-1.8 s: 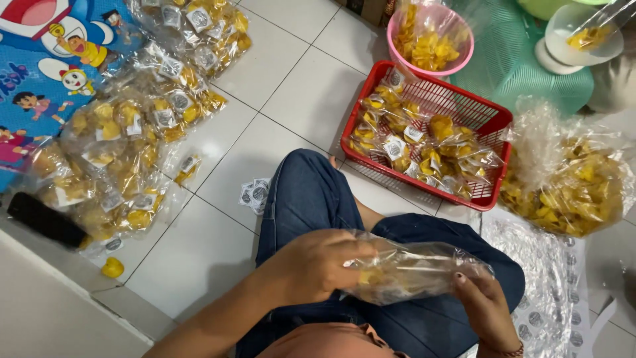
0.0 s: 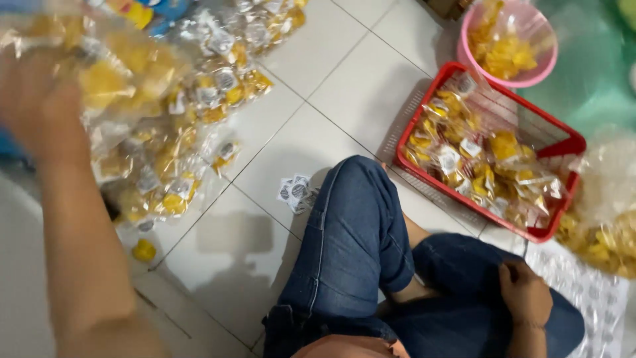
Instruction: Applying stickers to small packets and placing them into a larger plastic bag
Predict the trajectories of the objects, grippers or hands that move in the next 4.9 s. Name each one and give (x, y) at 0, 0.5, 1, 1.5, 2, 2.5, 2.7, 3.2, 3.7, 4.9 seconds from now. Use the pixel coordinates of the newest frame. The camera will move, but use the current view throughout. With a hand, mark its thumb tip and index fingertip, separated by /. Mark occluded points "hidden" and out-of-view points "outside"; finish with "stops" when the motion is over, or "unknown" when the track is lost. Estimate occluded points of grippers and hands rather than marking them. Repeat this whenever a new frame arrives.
large plastic bag full of chip packets: (104, 70) (127, 116) stops
small sheet of round stickers: (601, 303) (601, 303) (601, 303) outside (560, 355) (574, 311) stops
large clear plastic bag: hidden hidden hidden hidden outside outside outside (547, 356) (466, 316) (493, 267)
left hand: (58, 75)/(58, 79) (115, 190)/(106, 150) unknown
right hand: (503, 266)/(505, 265) (502, 267)/(504, 267) (537, 273)/(540, 270) outside outside outside outside outside/(505, 342) (500, 336)/(540, 326) (422, 258)/(428, 253)

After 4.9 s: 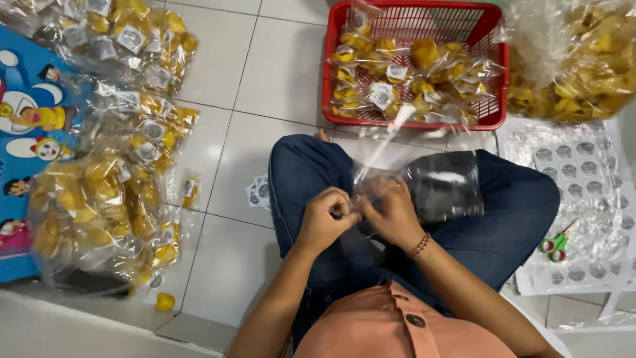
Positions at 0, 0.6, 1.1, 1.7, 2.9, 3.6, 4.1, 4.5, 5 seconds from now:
large clear plastic bag: (417, 179) (329, 167) (294, 189) (273, 190) (321, 204) (318, 191) (316, 182) (321, 180) (322, 187)
small stickered packet of yellow chips: (456, 114) (456, 114) (456, 114) (456, 114) (456, 114) (456, 114) (455, 114) (447, 114) (441, 140)
left hand: (359, 210)/(344, 214) (289, 227)/(279, 195) (251, 171)/(263, 172) (221, 206)/(219, 204) (332, 184)/(325, 183) (329, 183)/(322, 182) (326, 179)/(317, 183) (324, 183)/(324, 177) (331, 177)/(335, 167)
right hand: (356, 201)/(362, 195) (352, 150)/(344, 143) (291, 213)/(292, 208) (320, 192)/(318, 168) (371, 177)/(370, 165) (386, 149)/(380, 141) (416, 125)/(421, 120) (449, 110)/(449, 108) (477, 140)/(494, 130)

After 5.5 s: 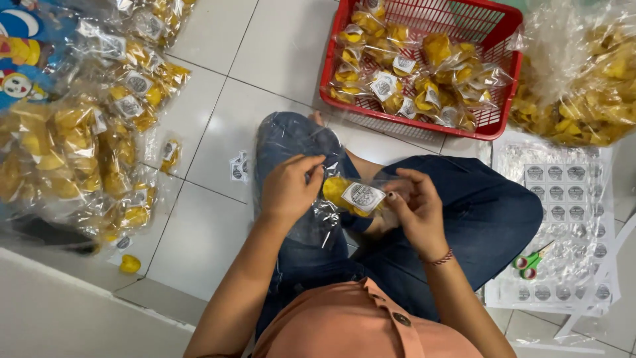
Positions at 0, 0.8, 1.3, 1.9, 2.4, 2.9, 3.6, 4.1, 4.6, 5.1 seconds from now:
large clear plastic bag: (298, 189) (308, 164) (300, 152) (357, 181) (352, 185) (375, 187) (364, 203) (333, 213) (332, 207) (330, 205)
small stickered packet of yellow chips: (355, 196) (324, 181) (329, 166) (343, 141) (307, 164) (326, 166) (311, 198) (287, 244) (276, 244) (277, 241)
left hand: (322, 171)/(326, 162) (386, 217)/(388, 198) (312, 207)/(315, 192) (369, 283)/(381, 276) (321, 202)/(304, 166) (359, 220)/(346, 182) (341, 260)/(349, 224) (292, 191)/(299, 177) (280, 180)/(287, 172) (248, 237)/(253, 217)
right hand: (389, 194)/(400, 168) (361, 190)/(356, 183) (361, 177)/(357, 169) (364, 167)/(367, 160) (342, 191)/(345, 164) (361, 184)/(365, 162) (343, 183)/(329, 170) (307, 218)/(295, 215) (294, 237)/(290, 228) (313, 251)/(312, 233)

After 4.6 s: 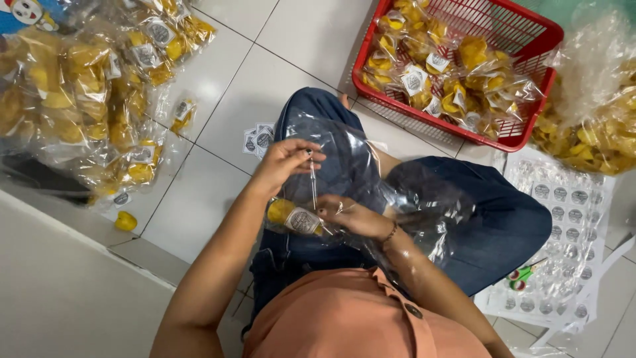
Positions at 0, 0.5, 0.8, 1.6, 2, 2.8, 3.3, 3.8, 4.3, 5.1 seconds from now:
large clear plastic bag: (358, 189) (355, 187) (357, 187) (336, 162) (339, 158) (339, 148) (337, 153) (340, 152) (338, 156) (358, 160)
small stickered packet of yellow chips: (296, 218) (296, 215) (299, 215) (283, 196) (292, 193) (303, 183) (298, 190) stops
small stickered packet of yellow chips: (455, 98) (455, 98) (455, 98) (455, 98) (455, 98) (466, 84) (499, 107) (435, 164) (377, 167) (355, 173)
left hand: (309, 153)/(317, 146) (267, 206)/(272, 187) (282, 221)/(286, 206) (276, 192)/(278, 181) (281, 189)/(282, 177) (294, 185)/(291, 176) (285, 190)/(287, 180) (294, 191)/(293, 179) (293, 188)/(293, 171) (413, 216)/(425, 206)
right hand: (317, 213)/(311, 204) (333, 229)/(332, 212) (330, 230)/(321, 209) (383, 212)/(375, 189) (473, 146)/(478, 133) (470, 99)/(469, 96) (523, 125)/(534, 124) (462, 176)/(463, 173) (410, 171)/(405, 160) (404, 189)/(396, 165)

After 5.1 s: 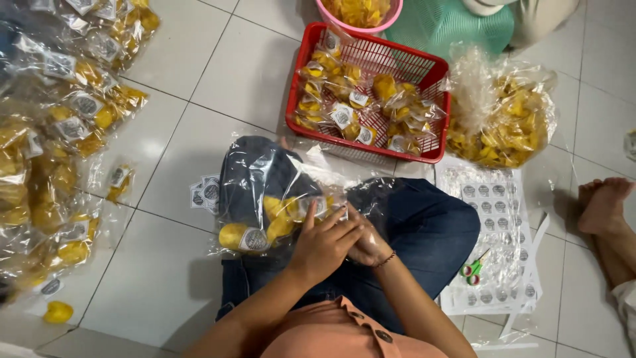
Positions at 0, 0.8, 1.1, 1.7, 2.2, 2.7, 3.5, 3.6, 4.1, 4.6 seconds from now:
large clear plastic bag: (298, 199) (299, 208) (290, 208) (289, 208) (288, 208) (290, 215) (296, 209) (293, 208) (297, 211) (300, 217)
small stickered packet of yellow chips: (245, 238) (246, 243) (241, 243) (223, 246) (223, 246) (223, 246) (243, 258) (241, 259) (241, 259) (253, 257)
small stickered packet of yellow chips: (298, 211) (269, 206) (257, 206) (214, 215) (231, 223) (246, 226) (241, 228) (240, 228) (239, 228) (250, 226)
small stickered packet of yellow chips: (417, 126) (417, 126) (417, 126) (417, 126) (417, 126) (417, 126) (417, 130) (414, 131) (421, 142) (433, 176)
left hand: (355, 240)/(363, 229) (203, 195)/(192, 179) (218, 233)/(221, 212) (288, 208)/(274, 172) (339, 178)/(339, 170) (275, 174)/(265, 139) (206, 205)/(224, 200) (205, 206)/(225, 199) (206, 206)/(224, 197) (233, 188)/(222, 167)
right hand: (345, 217)/(335, 197) (305, 218)/(300, 212) (289, 209)/(287, 200) (269, 219)/(270, 193) (271, 230)/(273, 213) (293, 230)/(289, 202) (416, 149)/(429, 135) (409, 148)/(424, 135) (441, 145)/(440, 144) (489, 182)/(481, 181)

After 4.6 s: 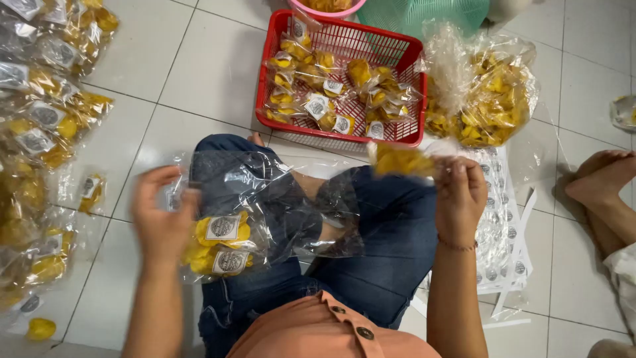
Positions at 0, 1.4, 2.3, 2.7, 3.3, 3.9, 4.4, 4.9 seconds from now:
small stickered packet of yellow chips: (405, 162) (366, 235) (368, 225) (359, 227) (342, 223) (371, 252) (415, 205) (341, 203)
left hand: (190, 193)/(175, 171) (361, 261)/(357, 223) (359, 253)/(353, 223) (334, 220)/(336, 222) (313, 214)/(319, 214) (366, 274)/(366, 266) (319, 216)/(324, 207) (332, 215)/(332, 191)
right hand: (459, 164)/(450, 164) (383, 227)/(400, 190) (386, 221)/(377, 208) (368, 230)/(365, 224) (352, 232)/(342, 230) (417, 235)/(380, 236) (430, 217)/(427, 216) (342, 208)/(339, 201)

